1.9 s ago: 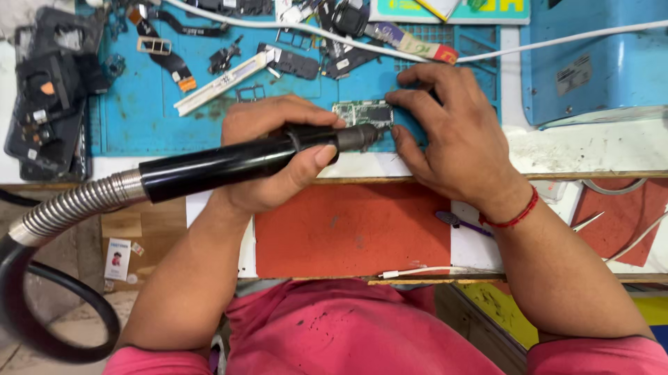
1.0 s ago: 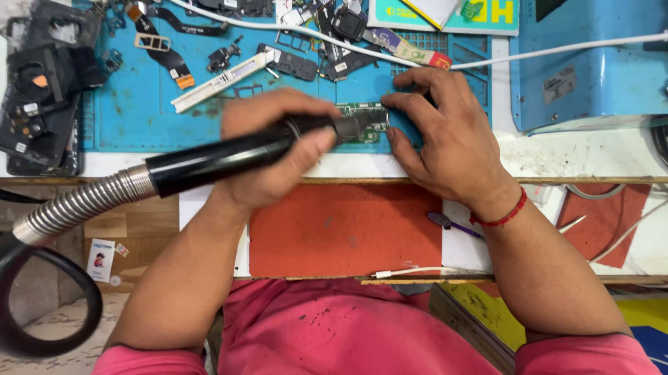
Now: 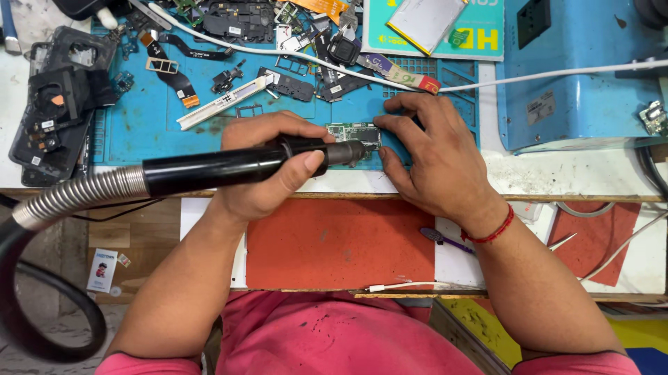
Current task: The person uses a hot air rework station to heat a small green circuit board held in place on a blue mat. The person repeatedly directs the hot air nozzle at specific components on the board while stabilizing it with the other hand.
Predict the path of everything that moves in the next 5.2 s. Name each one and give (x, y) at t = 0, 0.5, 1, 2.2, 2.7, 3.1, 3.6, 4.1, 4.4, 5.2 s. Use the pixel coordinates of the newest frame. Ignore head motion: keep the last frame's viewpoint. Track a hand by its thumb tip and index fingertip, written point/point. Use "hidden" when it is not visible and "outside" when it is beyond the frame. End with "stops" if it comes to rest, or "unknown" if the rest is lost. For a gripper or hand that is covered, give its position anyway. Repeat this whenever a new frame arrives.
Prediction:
black hot air gun handpiece: (232, 167) (236, 165) (241, 168) (245, 163) (232, 158) (201, 140) (204, 139) (201, 137) (201, 138) (215, 151)
small green circuit board: (355, 138) (351, 145) (347, 138) (345, 134) (346, 147) (342, 139) stops
left hand: (319, 160)/(319, 139) (311, 146)/(308, 120) (317, 165)/(316, 140) (318, 161)/(318, 135) (305, 153)/(307, 127) (280, 131)/(293, 117) (282, 130)/(293, 115) (281, 127)/(292, 112) (278, 123)/(289, 111) (292, 138)/(298, 121)
right hand: (384, 152)/(380, 121) (382, 155)/(376, 122) (380, 155)/(374, 123) (377, 154)/(373, 121) (374, 155)/(369, 124) stops

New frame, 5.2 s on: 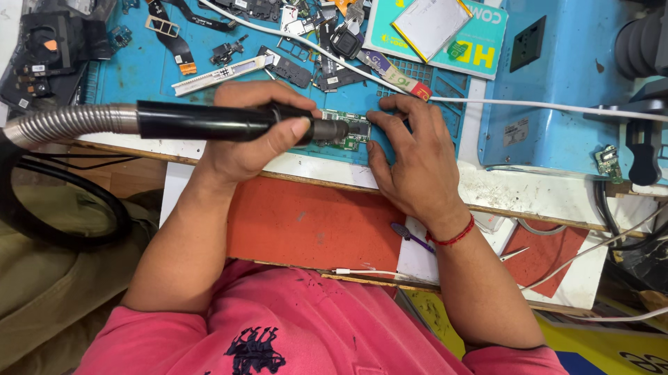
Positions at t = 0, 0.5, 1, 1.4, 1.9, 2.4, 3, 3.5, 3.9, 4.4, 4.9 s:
black hot air gun handpiece: (224, 123) (217, 112) (231, 123) (228, 118) (231, 123) (228, 123) (230, 122) (240, 131) (231, 129) (232, 128) (227, 127)
left hand: (301, 120)/(308, 105) (296, 110)/(304, 97) (304, 120)/(313, 104) (303, 120)/(312, 106) (302, 117)/(310, 102) (305, 123)/(312, 107) (308, 120)/(311, 103) (319, 137)/(322, 109) (311, 134)/(316, 109) (309, 129)/(313, 108) (307, 128)/(313, 110)

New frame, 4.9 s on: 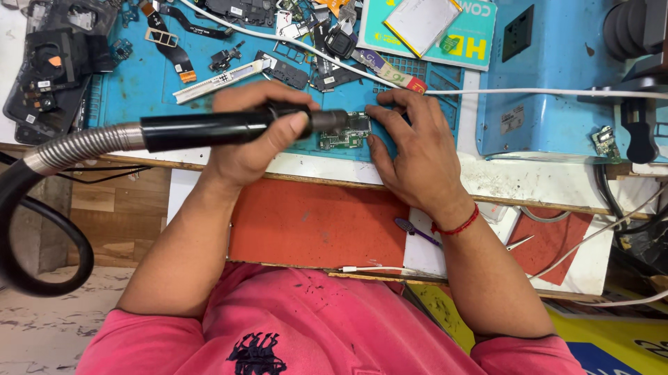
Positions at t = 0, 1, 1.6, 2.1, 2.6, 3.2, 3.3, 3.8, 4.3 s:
black hot air gun handpiece: (225, 128) (218, 117) (234, 131) (232, 134) (227, 135) (234, 137) (244, 142) (243, 147) (240, 142)
left hand: (304, 125)/(310, 108) (295, 110)/(303, 97) (308, 132)/(314, 114) (302, 119)/(307, 102) (304, 125)/(309, 109) (312, 131)/(315, 113) (316, 142)/(320, 120) (311, 138)/(315, 124) (311, 127)/(317, 107)

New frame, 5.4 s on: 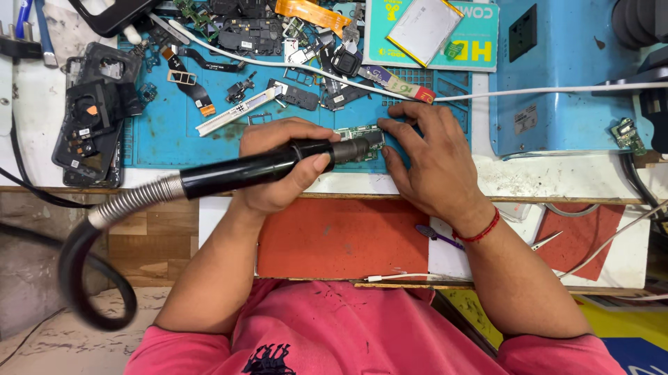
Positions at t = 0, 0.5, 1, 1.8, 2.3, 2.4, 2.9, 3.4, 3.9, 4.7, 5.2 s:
black hot air gun handpiece: (259, 168) (254, 156) (241, 167) (253, 163) (255, 174) (243, 162) (243, 163) (250, 167) (252, 174) (244, 167) (247, 173)
left hand: (321, 149)/(323, 128) (322, 141)/(323, 124) (321, 155)/(321, 134) (327, 154)/(324, 128) (325, 163)/(323, 137) (313, 145)/(315, 124) (320, 155)/(320, 135) (324, 157)/(322, 135) (317, 154)/(315, 132) (320, 155)/(319, 136) (323, 157)/(324, 135)

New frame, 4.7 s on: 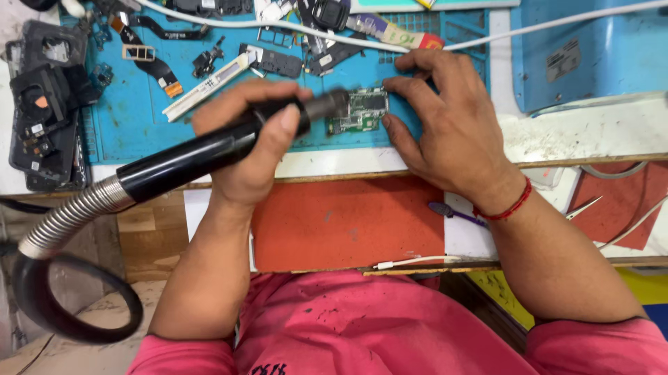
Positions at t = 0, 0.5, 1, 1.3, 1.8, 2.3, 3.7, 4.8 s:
black hot air gun handpiece: (214, 151) (219, 157) (246, 159) (236, 157) (230, 161) (232, 162) (234, 166) (225, 168)
left hand: (303, 127)/(301, 104) (306, 129)/(306, 101) (319, 136)/(316, 106) (322, 135)/(312, 102) (316, 135)/(309, 108) (317, 129)/(308, 97) (311, 130)/(301, 103) (312, 133)/(300, 109)

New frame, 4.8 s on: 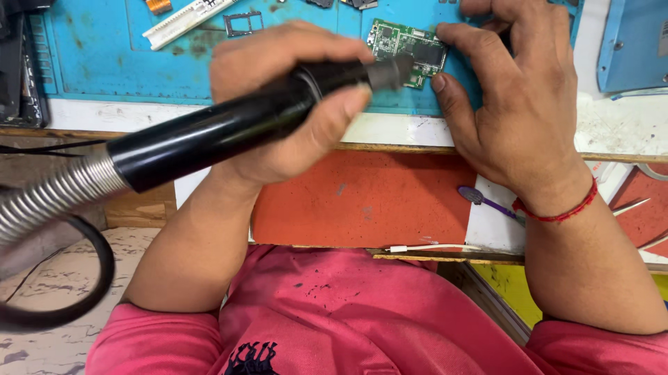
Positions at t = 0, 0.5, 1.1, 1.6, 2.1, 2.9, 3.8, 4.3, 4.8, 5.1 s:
black hot air gun handpiece: (235, 125) (239, 121) (263, 141) (254, 123) (248, 123) (260, 137) (264, 132) (257, 134) (250, 140) (251, 134)
small green circuit board: (407, 54) (411, 65) (407, 61) (414, 68) (416, 75) (416, 66) stops
left hand: (359, 90)/(344, 52) (363, 88)/(353, 48) (368, 102)/(360, 56) (367, 96)/(360, 43) (375, 101)/(369, 55) (365, 97)/(360, 50) (381, 104)/(371, 47) (380, 109)/(368, 60) (371, 107)/(362, 51) (367, 99)/(356, 59)
right hand: (455, 87)/(458, 52) (454, 85)/(454, 44) (448, 86)/(457, 36) (451, 92)/(458, 35) (455, 93)/(460, 39) (456, 86)/(463, 35) (457, 85)/(458, 32) (457, 86)/(458, 33) (458, 86)/(456, 34) (446, 92)/(455, 25)

